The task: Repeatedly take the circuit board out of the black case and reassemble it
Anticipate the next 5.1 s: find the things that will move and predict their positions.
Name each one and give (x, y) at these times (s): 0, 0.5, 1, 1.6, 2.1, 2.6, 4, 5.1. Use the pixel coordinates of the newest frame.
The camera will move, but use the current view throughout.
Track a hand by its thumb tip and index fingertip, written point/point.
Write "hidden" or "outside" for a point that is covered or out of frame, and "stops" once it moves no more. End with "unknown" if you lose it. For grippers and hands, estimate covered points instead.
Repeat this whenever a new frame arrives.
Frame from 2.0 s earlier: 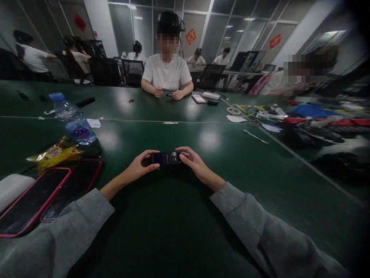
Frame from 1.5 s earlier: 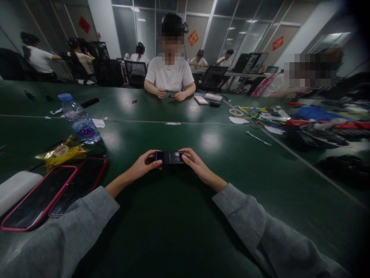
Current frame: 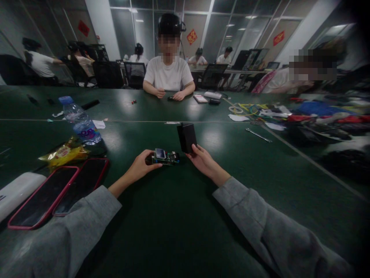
black plastic case: (187, 138) (189, 138) (187, 138) (178, 146) (169, 154) (167, 159) stops
circuit board with small screen: (165, 158) (165, 156) (160, 151) (166, 156) (163, 161) hidden hidden hidden
left hand: (160, 164)/(159, 154) (160, 164)/(159, 153) (154, 152)/(154, 147) (158, 153)/(160, 150) (160, 161)/(163, 151) (161, 157)/(162, 150) (169, 162)/(161, 149) (159, 154)/(161, 152)
right hand: (192, 145)/(190, 144) (195, 143)/(190, 146) (193, 145)/(189, 145) (183, 152)/(186, 147) (174, 164)/(178, 151) (171, 170)/(174, 155) (174, 155)/(174, 152) (172, 159)/(170, 152)

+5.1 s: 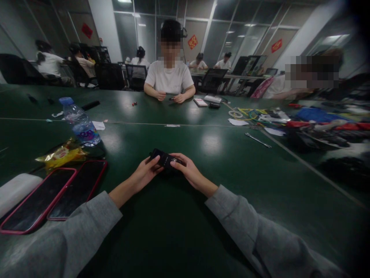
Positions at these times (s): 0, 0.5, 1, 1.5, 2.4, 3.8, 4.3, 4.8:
left hand: (159, 157)/(160, 155) (153, 151)/(161, 154) stops
right hand: (172, 163)/(169, 156) (172, 161)/(171, 155) (174, 158)/(172, 155) (173, 158)/(172, 157) (177, 156)/(174, 155) (178, 156)/(174, 152) (170, 168)/(173, 153) (169, 169)/(172, 155)

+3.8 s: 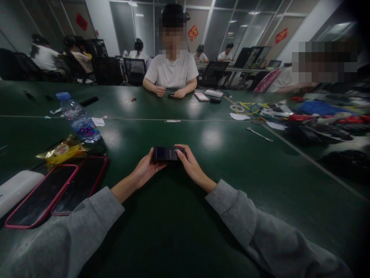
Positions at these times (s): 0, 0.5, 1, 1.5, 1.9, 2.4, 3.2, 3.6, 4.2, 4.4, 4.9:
right hand: (179, 152)/(175, 147) (171, 163)/(174, 148) stops

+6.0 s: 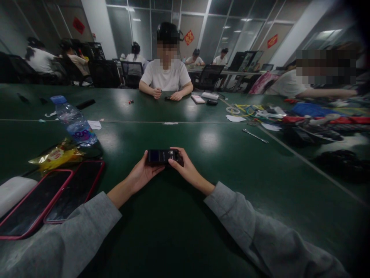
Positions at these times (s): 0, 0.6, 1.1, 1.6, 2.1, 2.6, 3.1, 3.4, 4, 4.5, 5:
black plastic case: (164, 157) (166, 160) (169, 156) (177, 155) (197, 151) (197, 147) (172, 157) (168, 163) (168, 159) stops
circuit board with small screen: hidden hidden (157, 161) (162, 159) (165, 159) (165, 158) (159, 161) hidden hidden hidden hidden
left hand: (149, 152)/(159, 152) (153, 153)/(161, 154) (151, 152)/(161, 153) (155, 157)/(161, 154) (151, 152)/(160, 153) (151, 153)/(160, 154) (152, 152)/(161, 154) (151, 150)/(163, 155) (155, 155)/(161, 154) stops
right hand: (171, 161)/(171, 149) (167, 169)/(169, 150) (169, 165)/(174, 150) (177, 163)/(183, 148) (198, 156)/(205, 144) (196, 153)/(200, 145) (172, 167)/(175, 151) (169, 171)/(169, 156) (173, 166)/(172, 150) (179, 155)/(175, 152) (182, 152)/(177, 152)

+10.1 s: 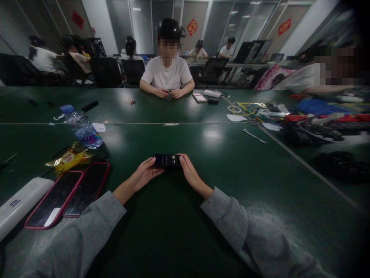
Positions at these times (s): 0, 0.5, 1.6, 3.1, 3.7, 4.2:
black plastic case: (167, 161) (168, 162) (170, 163) (168, 152) (167, 154) (167, 155)
left hand: (156, 159)/(160, 157) (158, 160)/(160, 157) (160, 174)/(156, 162) (160, 174)/(155, 153) stops
right hand: (181, 157)/(175, 156) (169, 171)/(172, 154) (173, 173)/(173, 157) (178, 154)/(173, 144) (175, 177)/(175, 147) (174, 174)/(173, 149)

